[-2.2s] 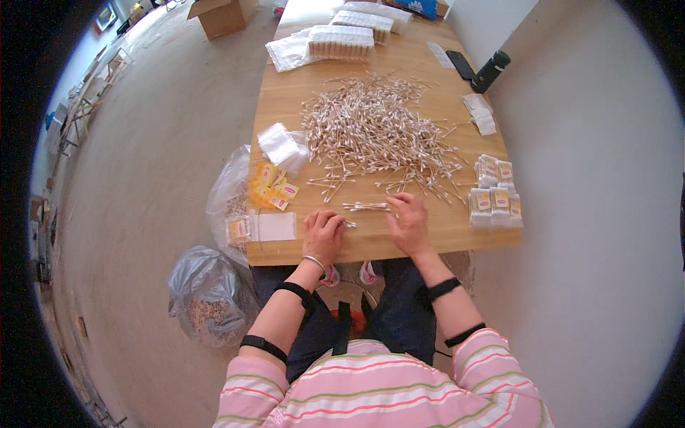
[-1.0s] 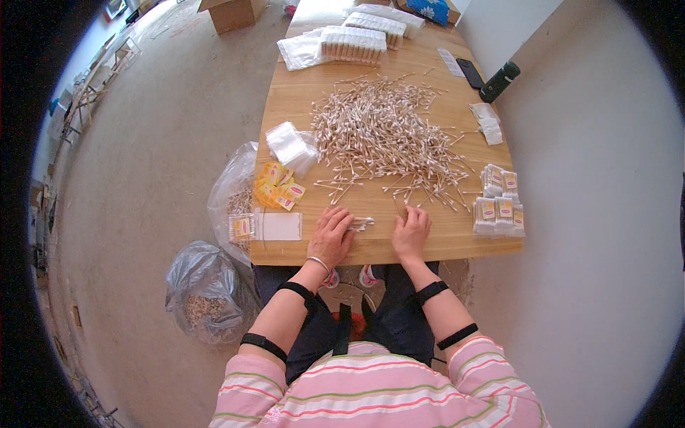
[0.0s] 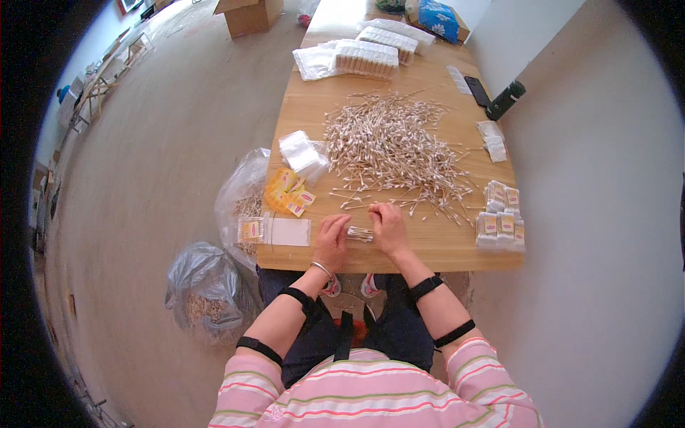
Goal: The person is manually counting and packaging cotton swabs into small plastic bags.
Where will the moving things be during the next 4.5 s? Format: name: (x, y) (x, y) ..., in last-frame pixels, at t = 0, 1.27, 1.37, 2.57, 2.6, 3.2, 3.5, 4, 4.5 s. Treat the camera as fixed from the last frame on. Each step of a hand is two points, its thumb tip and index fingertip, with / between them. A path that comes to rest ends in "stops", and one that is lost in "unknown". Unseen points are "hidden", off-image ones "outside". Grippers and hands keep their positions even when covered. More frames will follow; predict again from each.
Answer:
bunch of cotton swabs: (359, 233) (355, 233) (355, 233) (349, 229) (349, 229) (351, 231) (348, 232) stops
left hand: (348, 228)/(347, 217) (233, 197)/(225, 189) (261, 210)/(252, 195) (328, 224)/(330, 210) (328, 224)/(330, 210) (322, 219)/(321, 205) (330, 218)/(333, 207) unknown
right hand: (371, 213)/(372, 210) (367, 207)/(366, 201) (368, 211)/(368, 207) (345, 248)/(357, 215) (345, 247)/(357, 214) (372, 224)/(382, 203) (355, 226)/(361, 204) (334, 252)/(346, 219) (355, 227)/(354, 209)

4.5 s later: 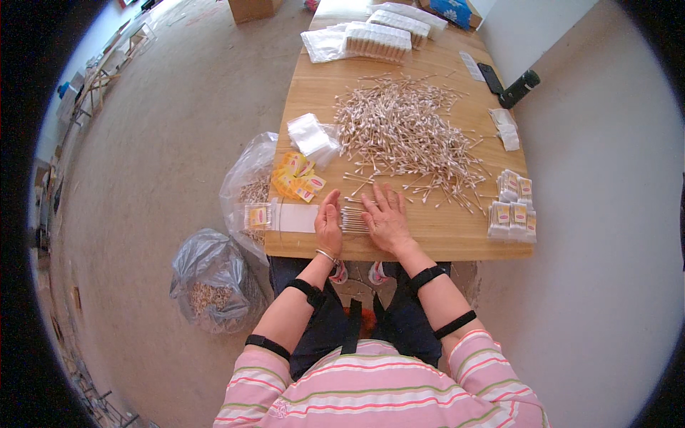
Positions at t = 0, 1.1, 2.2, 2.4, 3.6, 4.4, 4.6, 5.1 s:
left hand: (329, 203)/(334, 191) (330, 203)/(336, 191) (331, 202)/(339, 192) (335, 203)/(341, 193) (352, 251)/(348, 227) (359, 248)/(348, 219) (359, 248)/(348, 219) (357, 243)/(349, 215)
right hand: (365, 214)/(364, 196) (373, 215)/(370, 201) (343, 239)/(357, 207) (343, 234)/(358, 203) (350, 244)/(362, 205) stops

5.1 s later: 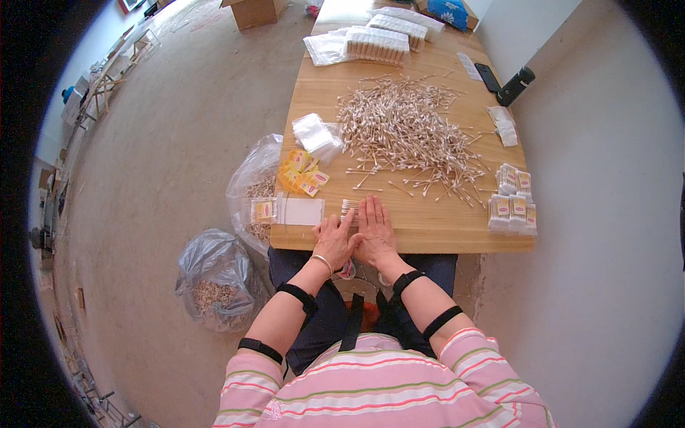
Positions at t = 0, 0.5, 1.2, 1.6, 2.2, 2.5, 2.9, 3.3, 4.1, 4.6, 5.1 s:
bunch of cotton swabs: (356, 213) (357, 213) (355, 215) (354, 215) (344, 217) (318, 213) (318, 215) (312, 215) (316, 214) (303, 212) (295, 212)
left hand: (360, 237)/(352, 210) (359, 232)/(351, 208) (352, 228)/(349, 203) (350, 227)/(345, 202) (331, 204)/(333, 191) (304, 200)/(310, 189) (301, 200)/(307, 189) (300, 202)/(307, 192) (310, 190)/(312, 180) (254, 204)/(243, 192) (262, 198)/(272, 196)
right hand: (355, 234)/(365, 201) (354, 234)/(365, 201) (348, 238)/(364, 201) (349, 239)/(362, 205) (335, 234)/(353, 205) (312, 227)/(329, 198) (312, 234)/(327, 202) (306, 237)/(320, 208) (303, 238)/(319, 207) (295, 233)/(315, 202) (288, 235)/(306, 202)

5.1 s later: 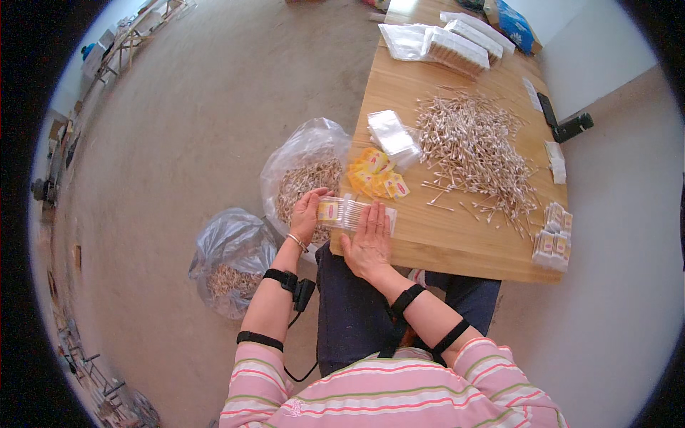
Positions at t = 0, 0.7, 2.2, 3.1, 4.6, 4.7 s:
bunch of cotton swabs: hidden hidden hidden (447, 222) (437, 223) (434, 224)
left hand: (316, 192)/(326, 190) (318, 192)/(329, 192) (361, 209)/(356, 185) (427, 186)/(427, 173) (438, 233)/(442, 214) (439, 231)/(441, 208)
right hand: (343, 237)/(370, 206) (333, 238)/(358, 204) (433, 203)/(437, 187) (451, 230)/(456, 220) (447, 211)/(445, 206) (439, 217)/(435, 214)

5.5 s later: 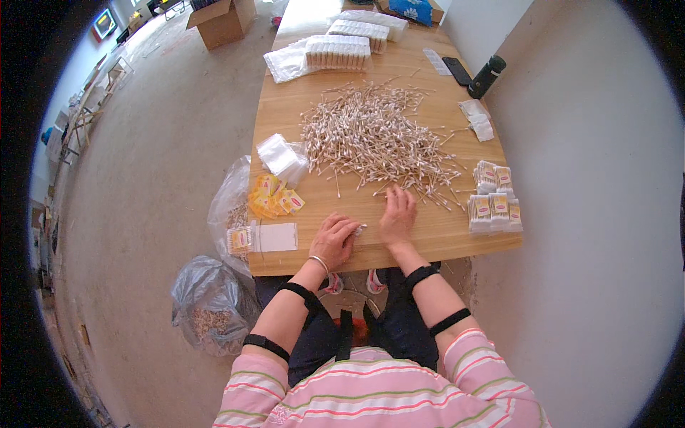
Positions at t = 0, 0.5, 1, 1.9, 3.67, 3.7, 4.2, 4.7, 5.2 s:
bunch of cotton swabs: (354, 230) (349, 225) (354, 226) (354, 228) (340, 236) (340, 233) (341, 227) stops
left hand: (351, 238)/(356, 222) (351, 232)/(346, 207) (353, 231)/(346, 213) (354, 236)/(351, 217) (320, 211)/(323, 200) stops
right hand: (386, 205)/(389, 189) (356, 218)/(353, 207) (379, 219)/(380, 215) (374, 212)/(370, 209) (335, 255)/(343, 222) (335, 251)/(343, 218) (336, 252)/(345, 216) (340, 257)/(345, 224) (341, 247)/(353, 213)

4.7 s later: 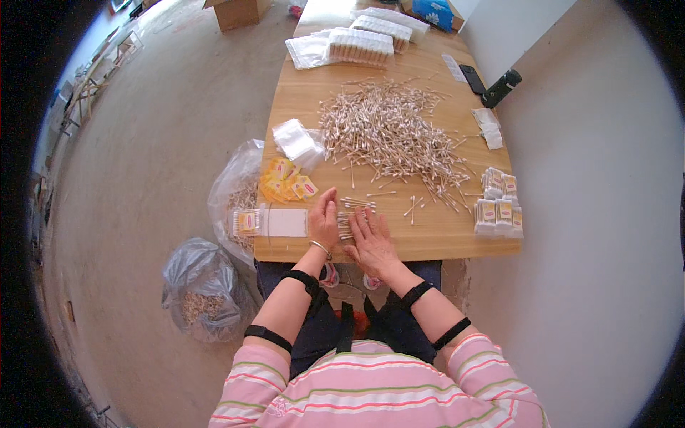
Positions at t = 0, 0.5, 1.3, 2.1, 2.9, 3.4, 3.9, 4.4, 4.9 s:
right hand: (347, 249)/(355, 216) (348, 239)/(364, 207) (353, 231)/(358, 209) (343, 242)/(360, 210) (352, 227)/(353, 201) (361, 216)/(364, 197) (361, 203)/(359, 198) (372, 212)/(373, 200) (350, 236)/(366, 209)

